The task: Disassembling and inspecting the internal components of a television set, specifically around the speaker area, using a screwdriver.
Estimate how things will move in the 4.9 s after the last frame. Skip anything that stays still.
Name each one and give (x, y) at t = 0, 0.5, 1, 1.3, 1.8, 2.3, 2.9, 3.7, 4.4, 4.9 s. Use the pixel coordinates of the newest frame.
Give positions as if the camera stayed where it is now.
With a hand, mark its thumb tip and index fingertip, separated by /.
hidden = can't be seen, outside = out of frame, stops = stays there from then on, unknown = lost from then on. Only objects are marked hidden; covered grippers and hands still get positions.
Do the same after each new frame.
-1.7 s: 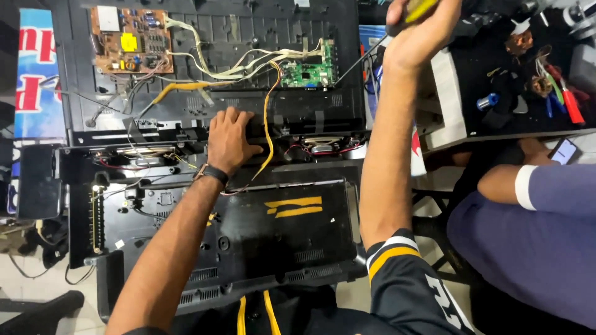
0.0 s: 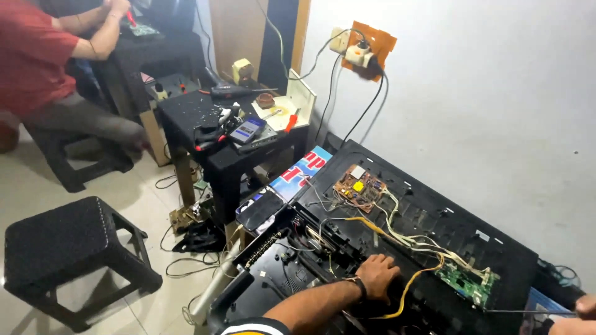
long screwdriver with yellow and black handle: hidden hidden (571, 312) (582, 310) (578, 304) (593, 306) (584, 312) (593, 316) outside (593, 318)

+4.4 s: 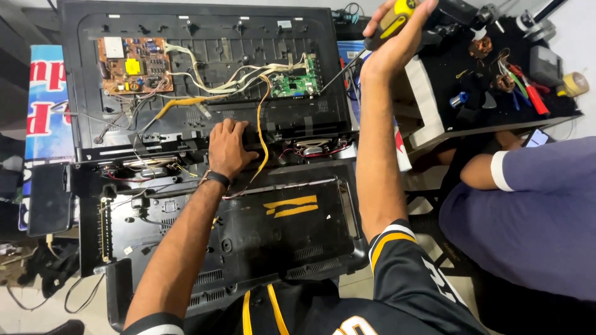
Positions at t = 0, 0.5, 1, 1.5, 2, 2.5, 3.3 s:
right hand: (429, 15)/(386, 13) (422, 18)/(390, 24) (432, 18)/(398, 21) (424, 14)/(390, 21) (420, 15)/(386, 20) (419, 15)/(383, 21) (423, 15)/(388, 20)

